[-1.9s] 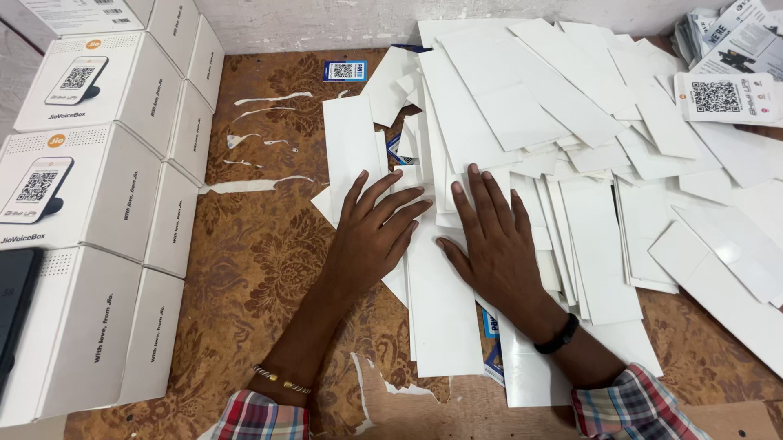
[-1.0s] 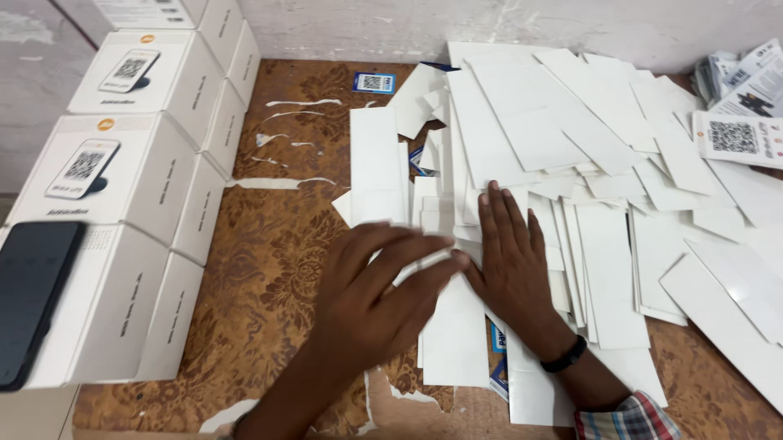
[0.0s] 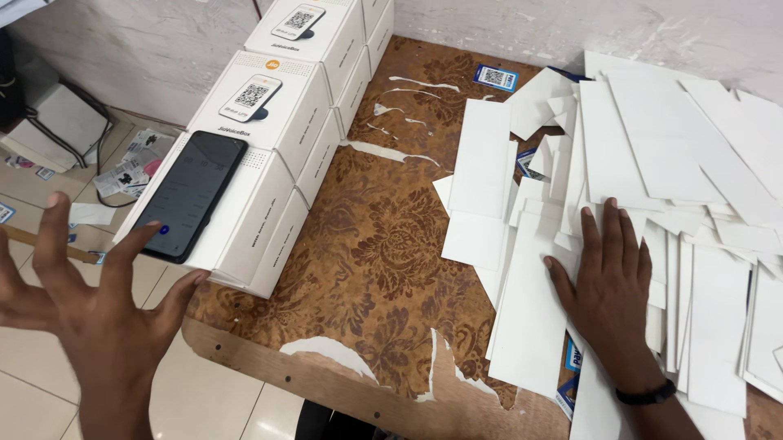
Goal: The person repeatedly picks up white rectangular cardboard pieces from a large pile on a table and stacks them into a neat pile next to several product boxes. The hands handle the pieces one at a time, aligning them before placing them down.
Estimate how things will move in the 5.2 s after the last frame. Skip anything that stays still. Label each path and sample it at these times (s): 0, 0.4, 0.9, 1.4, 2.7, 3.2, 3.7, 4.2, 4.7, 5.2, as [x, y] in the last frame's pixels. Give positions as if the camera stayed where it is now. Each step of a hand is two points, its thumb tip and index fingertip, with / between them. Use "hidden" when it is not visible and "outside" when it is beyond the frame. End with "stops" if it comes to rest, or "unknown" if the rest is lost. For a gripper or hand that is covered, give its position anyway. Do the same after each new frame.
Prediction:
bunch of white cardboard pieces: hidden hidden hidden hidden [526, 257] [504, 262] [503, 256] [507, 244] [471, 179] [521, 288]
left hand: [204, 283]/[153, 244] [197, 280]/[150, 251] [212, 279]/[144, 255] [207, 273]/[141, 256] [501, 207]/[552, 225] [485, 212]/[520, 233] [495, 223]/[520, 228] [486, 217]/[522, 228] [493, 224]/[498, 174] [513, 298]/[544, 238]
right hand: [547, 260]/[590, 212] [547, 261]/[590, 212] [547, 261]/[590, 212] [546, 262]/[589, 213] [524, 332]/[518, 309] [520, 299]/[535, 266] [593, 262]/[595, 245] [589, 275]/[579, 256] [483, 340]/[492, 294] [469, 332]/[478, 304]

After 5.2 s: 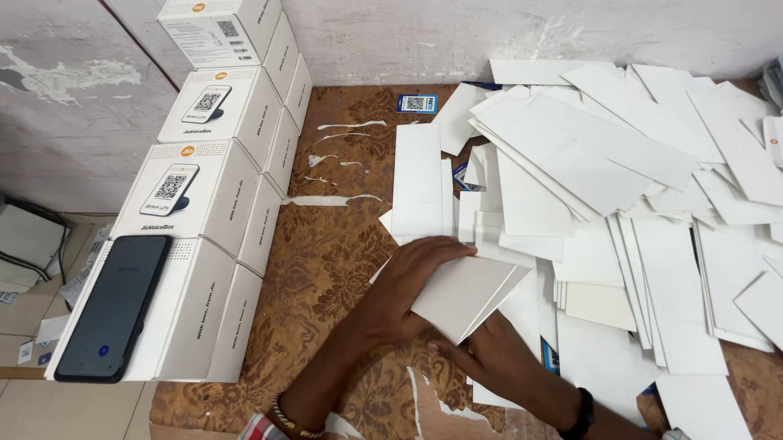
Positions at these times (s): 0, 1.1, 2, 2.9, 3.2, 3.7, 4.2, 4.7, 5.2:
bunch of white cardboard pieces: [469, 297] [409, 243] [330, 128] [316, 121] stops
bunch of white cardboard pieces: hidden hidden hidden hidden hidden hidden [439, 223] [455, 240] [449, 244]
left hand: [458, 310]/[469, 247] [411, 246]/[446, 246] [284, 213]/[292, 209] [307, 219]/[305, 211] [372, 214]/[366, 198] [447, 245]/[453, 220] [429, 242]/[431, 229] [420, 235]/[437, 240] [431, 242]/[424, 230]
right hand: [436, 351]/[439, 320] [437, 313]/[444, 278] [343, 143]/[344, 143] [328, 126]/[337, 119] [402, 220]/[393, 198] [562, 214]/[570, 191] [555, 219]/[589, 163] [470, 320]/[456, 285] [551, 240]/[545, 208]

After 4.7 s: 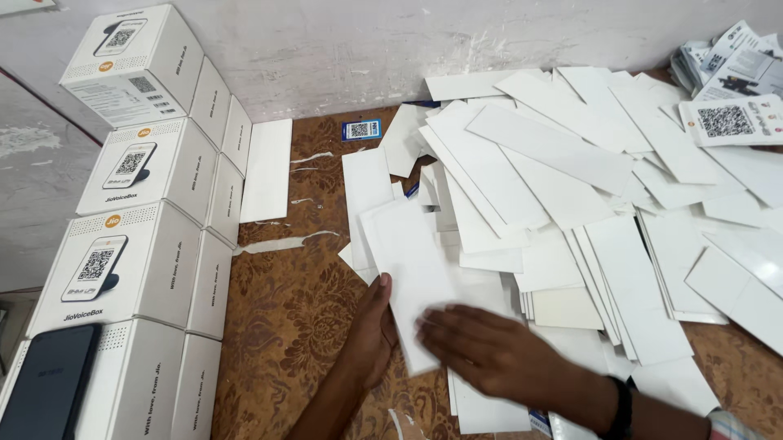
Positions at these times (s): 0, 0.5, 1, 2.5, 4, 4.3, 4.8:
bunch of white cardboard pieces: [414, 284] [412, 284] [387, 273] [335, 237] [267, 168] stops
left hand: [383, 276]/[402, 275] [395, 282]/[388, 267] [380, 289]/[365, 259] [235, 277]/[240, 265] [248, 267]/[263, 259] [285, 256]/[302, 244] [377, 277]/[400, 265]
right hand: [446, 359]/[425, 326] [511, 262]/[499, 232] [444, 333]/[440, 261] [343, 231]/[345, 230] [270, 161]/[282, 157] [331, 256]/[324, 221] [464, 294]/[447, 268]

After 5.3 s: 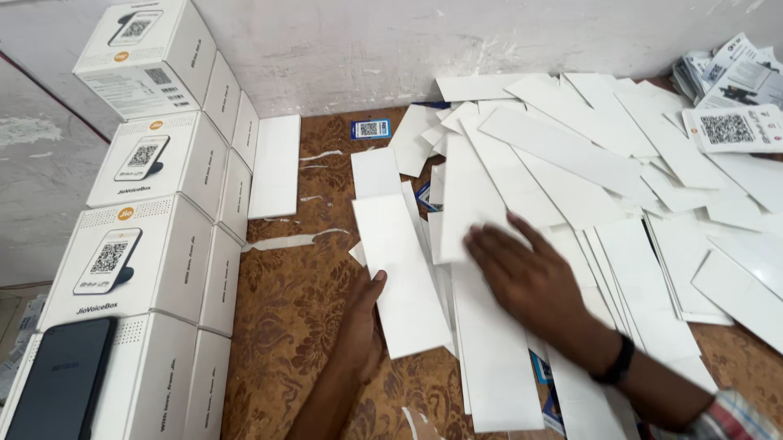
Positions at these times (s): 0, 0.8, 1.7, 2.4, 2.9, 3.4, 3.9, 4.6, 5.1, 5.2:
bunch of white cardboard pieces: [399, 275] [415, 287] [400, 281] [298, 162] [279, 161] [273, 168] stops
bunch of white cardboard pieces: hidden hidden hidden hidden hidden hidden hidden [460, 261] [451, 267] [453, 281]
left hand: [382, 273]/[385, 263] [381, 273]/[394, 266] [394, 307]/[386, 276] [260, 280]/[257, 272] [284, 277]/[270, 263] [282, 275]/[278, 265] [390, 270]/[403, 256] [416, 281]/[415, 258] [405, 277]/[413, 263] [423, 285]/[414, 258]
right hand: [484, 261]/[465, 238] [462, 343]/[457, 304] [429, 312]/[418, 299] [309, 175]/[311, 176] [278, 159]/[286, 172] [283, 197]/[292, 188] [508, 229]/[515, 184] [468, 325]/[463, 270] [466, 334]/[460, 293] [467, 348]/[462, 287]

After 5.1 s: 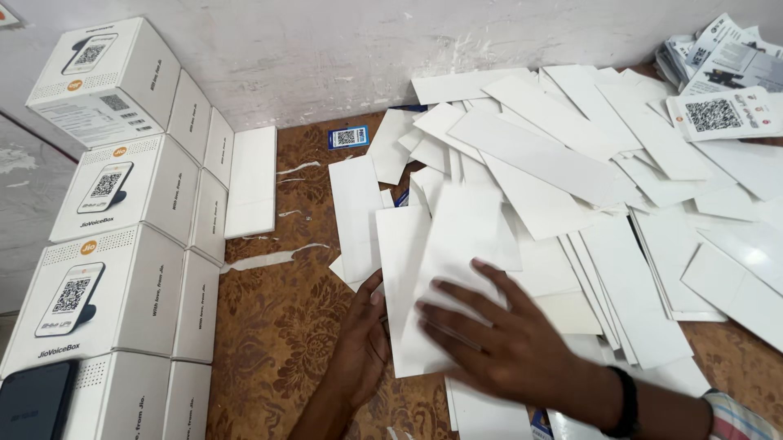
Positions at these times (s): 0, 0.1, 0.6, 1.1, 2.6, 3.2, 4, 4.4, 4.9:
bunch of white cardboard pieces: [414, 291] [416, 306] [390, 308] [372, 310] [266, 191] [238, 173] [249, 180] stops
bunch of white cardboard pieces: hidden hidden hidden hidden hidden hidden hidden [522, 162] [450, 295]
left hand: [379, 293]/[390, 275] [398, 301]/[390, 270] [354, 286]/[359, 270] [362, 356]/[327, 307] [244, 310]/[272, 301] [241, 298]/[273, 292] [328, 286]/[349, 283] [377, 292]/[398, 266] [401, 304]/[413, 277]
right hand: [439, 356]/[431, 313] [439, 373]/[431, 307] [458, 345]/[450, 317] [423, 368]/[426, 284] [276, 196]/[277, 196] [239, 170]/[247, 178] [441, 235]/[438, 198] [547, 218]/[547, 186] [463, 400]/[443, 325]

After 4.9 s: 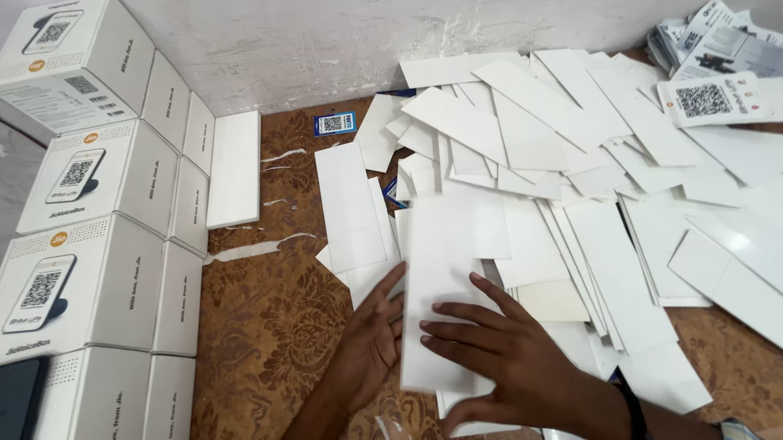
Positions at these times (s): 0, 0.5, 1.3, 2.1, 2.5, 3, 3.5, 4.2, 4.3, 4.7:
bunch of white cardboard pieces: [439, 293] [410, 310] [408, 325] [468, 397] [444, 340] [441, 315] [413, 292] [222, 161] [208, 160] [203, 164]
left hand: [389, 302]/[401, 272] [378, 304]/[377, 281] [394, 326]/[381, 272] [422, 420]/[406, 373] [416, 389]/[411, 341] [412, 364]/[401, 317] [397, 342]/[382, 306] [402, 345]/[398, 338] [403, 347]/[401, 340] [398, 341]/[399, 336]
right hand: [452, 401]/[432, 325] [470, 347]/[455, 332] [491, 331]/[481, 301] [451, 411]/[444, 343] [457, 391]/[461, 340] [455, 356]/[458, 345] [442, 339]/[445, 340] [244, 158]/[246, 166] [228, 160]/[231, 168] [223, 164]/[238, 180]

